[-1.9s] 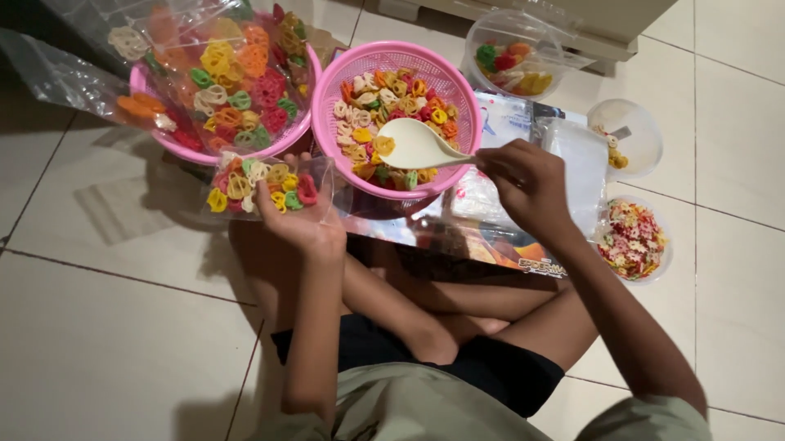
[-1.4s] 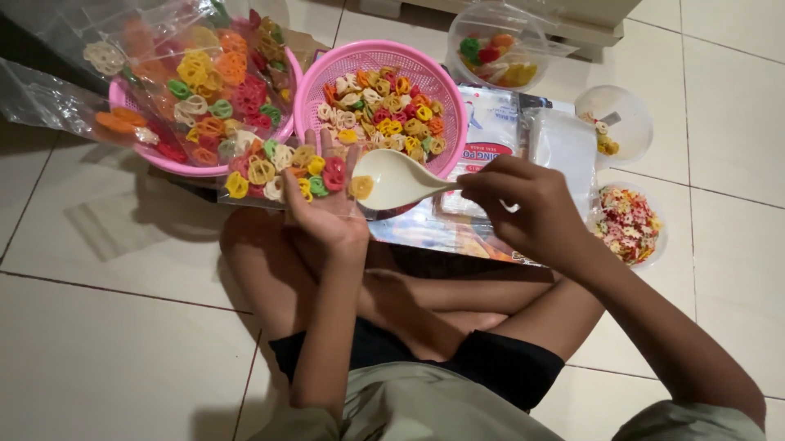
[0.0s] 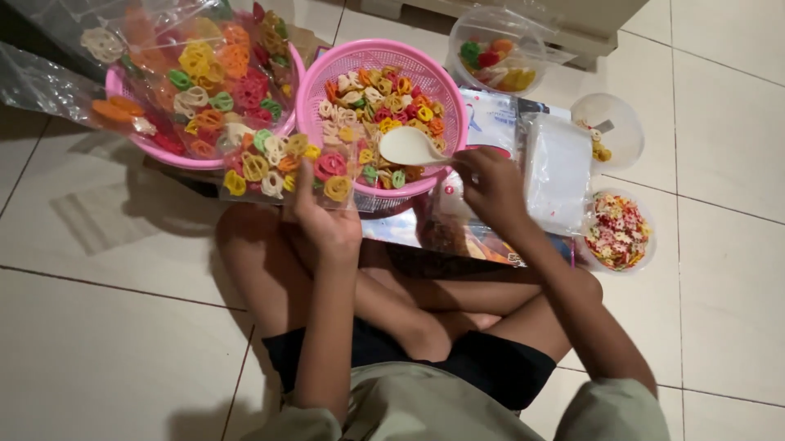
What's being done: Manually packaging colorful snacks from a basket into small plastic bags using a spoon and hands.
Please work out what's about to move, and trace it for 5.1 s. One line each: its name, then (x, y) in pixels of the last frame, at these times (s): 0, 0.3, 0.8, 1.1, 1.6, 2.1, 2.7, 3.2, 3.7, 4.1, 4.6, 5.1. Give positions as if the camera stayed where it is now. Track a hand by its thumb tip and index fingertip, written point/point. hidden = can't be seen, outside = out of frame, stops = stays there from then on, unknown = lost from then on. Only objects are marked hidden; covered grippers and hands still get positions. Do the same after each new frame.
white plastic spoon: (412, 149) (393, 137) stops
small clear zip bag of colorful snacks: (290, 169) (303, 170) (365, 169) (427, 197) (430, 213) (424, 202) (414, 197) (414, 207) (409, 198) (404, 200) (401, 189) (401, 188)
left hand: (301, 156)/(299, 147) (328, 171)/(317, 166) (303, 201)/(317, 172) (345, 213)/(376, 174) (419, 182)/(408, 172) (409, 173)/(405, 163) (403, 157)/(400, 155) (423, 182)/(404, 176) (431, 205)/(414, 188) (421, 202)/(404, 180) (416, 214)/(399, 184) (413, 195)/(403, 175)
right hand: (457, 167)/(449, 157) (409, 187)/(416, 166) (427, 139)/(427, 141) (451, 146)/(452, 142) (436, 170)/(433, 164) (436, 166)/(428, 160) (435, 163)/(435, 151) (419, 192)/(424, 188) (414, 224)/(421, 221) (422, 220)/(421, 221) (423, 210)/(421, 206) (429, 209)/(422, 212)

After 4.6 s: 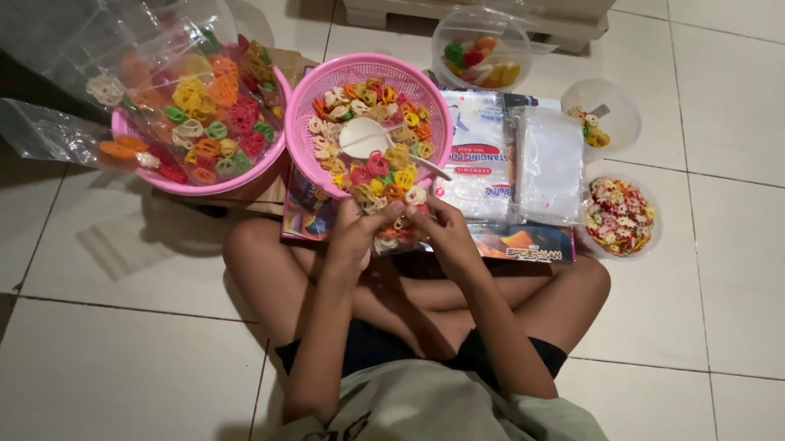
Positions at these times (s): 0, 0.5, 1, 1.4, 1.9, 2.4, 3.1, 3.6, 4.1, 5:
small clear zip bag of colorful snacks: (385, 190) (384, 189) (384, 196) (390, 201) (388, 193) (379, 214) (374, 220) (383, 218) (385, 211) (388, 207)
left hand: (401, 213)/(384, 186) (395, 194)/(386, 176) (380, 178)/(369, 180) (380, 183)/(374, 177) (384, 185)/(368, 170) (349, 169)/(374, 174) (364, 173)/(360, 173) (388, 183)/(379, 175) (377, 186)/(365, 167) (397, 209)/(377, 172)
right hand: (407, 208)/(406, 204) (412, 207)/(407, 210) (405, 208)/(411, 216) (422, 210)/(417, 208) (414, 208)/(412, 213) (411, 233)/(407, 233) (396, 243)/(397, 238) (387, 217)/(394, 209) (405, 215)/(404, 217) (406, 201)/(407, 200)

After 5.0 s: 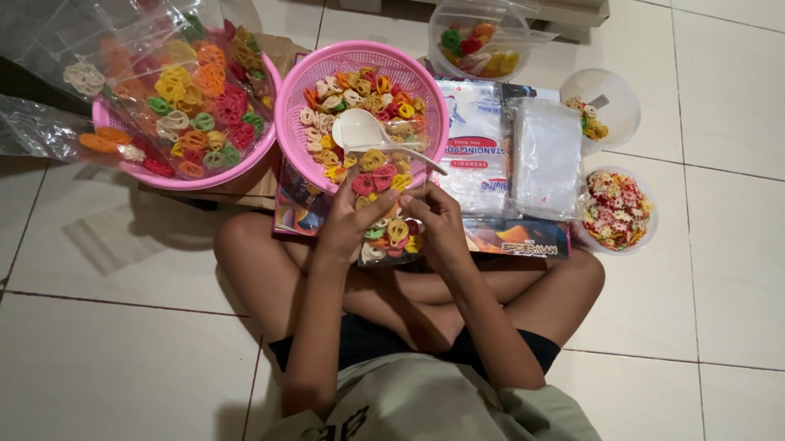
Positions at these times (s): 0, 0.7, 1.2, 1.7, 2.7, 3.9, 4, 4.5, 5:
white plastic spoon: (367, 135) (367, 135) (367, 135) (367, 135) (368, 130) (369, 132) (371, 132) (375, 141) (363, 158)
small clear zip bag of colorful snacks: (385, 202) (377, 203) (370, 174) (324, 157) (255, 172) (250, 183) (250, 182) (248, 184) (272, 178)
left hand: (393, 205)/(373, 167) (371, 184)/(366, 166) (343, 201)/(334, 165) (290, 177)/(296, 162) (193, 172)/(217, 147) (208, 181)/(228, 155) (209, 183)/(225, 156) (200, 185)/(213, 159) (233, 181)/(250, 155)
right hand: (403, 196)/(404, 195) (387, 180)/(388, 174) (393, 161)/(393, 160) (369, 183)/(370, 195) (417, 153)/(415, 143) (422, 150)/(414, 144) (425, 149)/(418, 144) (457, 146)/(443, 146) (437, 152)/(419, 145)

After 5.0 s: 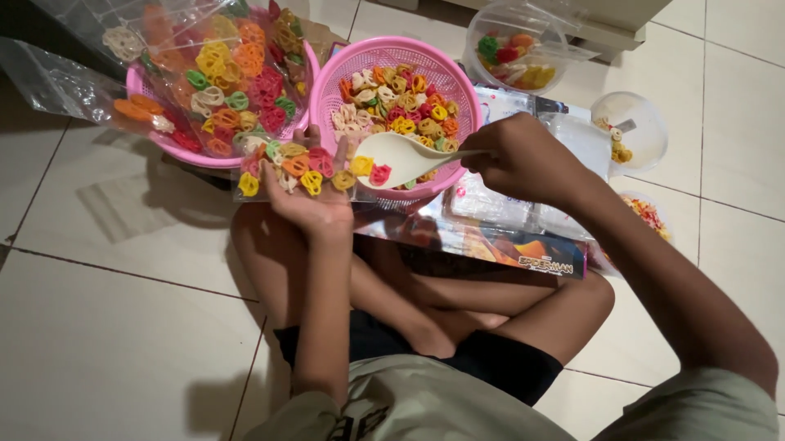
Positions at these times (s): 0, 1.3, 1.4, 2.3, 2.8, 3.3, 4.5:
white plastic spoon: (406, 160) (382, 160) (391, 158) (360, 140) stops
small clear zip bag of colorful snacks: (298, 168) (291, 171) (287, 172) (340, 145) (414, 164) (408, 173) (410, 176)
left hand: (261, 167)/(278, 142) (262, 177)/(268, 142) (255, 180)/(257, 142) (313, 177)/(317, 163) (371, 148)/(369, 122) (395, 117)/(395, 124) (392, 112)/(403, 130)
right hand: (474, 162)/(455, 152) (447, 167)/(424, 152) (464, 163)/(443, 145) (405, 127)/(404, 133) (443, 113)/(443, 119) (433, 121)/(432, 124) (426, 113)/(423, 128)

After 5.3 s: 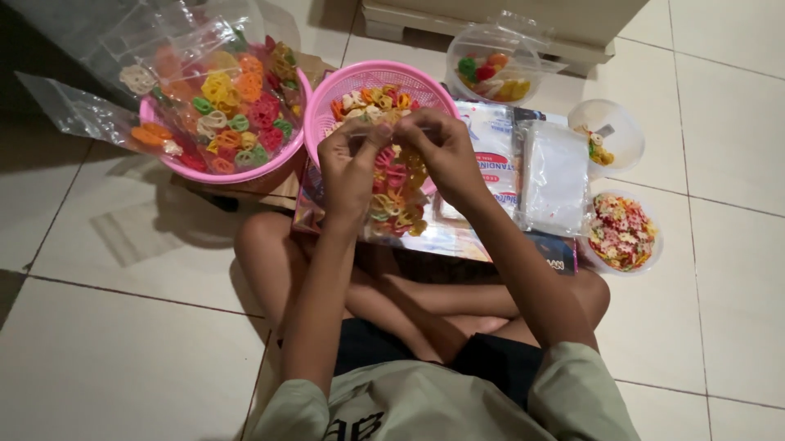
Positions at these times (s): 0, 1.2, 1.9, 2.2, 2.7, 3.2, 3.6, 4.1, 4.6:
small clear zip bag of colorful snacks: (395, 178) (247, 71) (231, 84) (235, 84) (228, 89) (232, 91) (255, 77) (306, 76) (299, 77)
left hand: (392, 124)/(388, 135) (237, 94)/(213, 71) (239, 114)/(205, 93) (251, 116)/(211, 92) (252, 126)/(223, 126) (204, 100)/(211, 100) (240, 115)/(246, 114) (272, 129)/(269, 120) (287, 126)/(280, 111)
right hand: (395, 125)/(392, 133) (282, 56)/(273, 54) (257, 106)/(255, 66) (273, 108)/(265, 53) (283, 112)/(277, 99) (269, 126)/(274, 107) (308, 75)/(313, 52) (328, 56)/(326, 25) (317, 59)/(315, 57)

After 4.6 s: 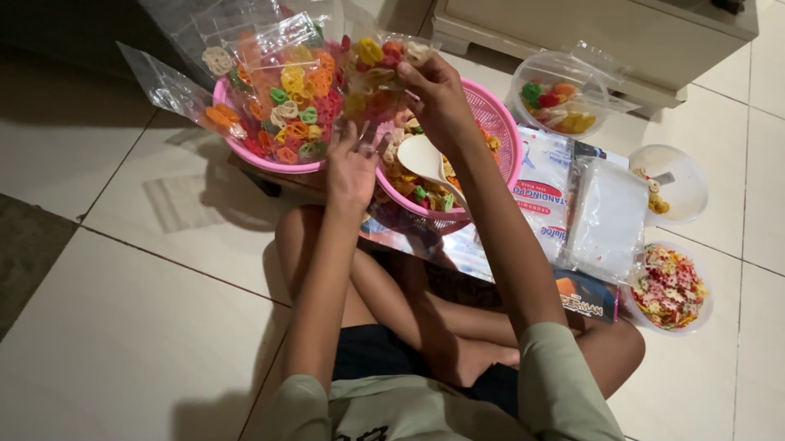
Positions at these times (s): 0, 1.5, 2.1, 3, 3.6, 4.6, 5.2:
small clear zip bag of colorful snacks: (378, 83) (352, 100) (336, 106) (325, 88) (307, 86) (327, 98) (327, 98)
left hand: (356, 128)/(350, 113) (352, 111)/(338, 96) (344, 106)/(331, 107) (314, 120)/(311, 148) (324, 128)/(295, 146) (306, 129)/(296, 150) (374, 171)/(376, 171)
right hand: (401, 69)/(399, 67) (371, 97)/(370, 102) (356, 102)/(351, 85) (373, 52)/(373, 25) (326, 35)/(321, 18) (388, 71)/(395, 50) (497, 183)/(493, 171)

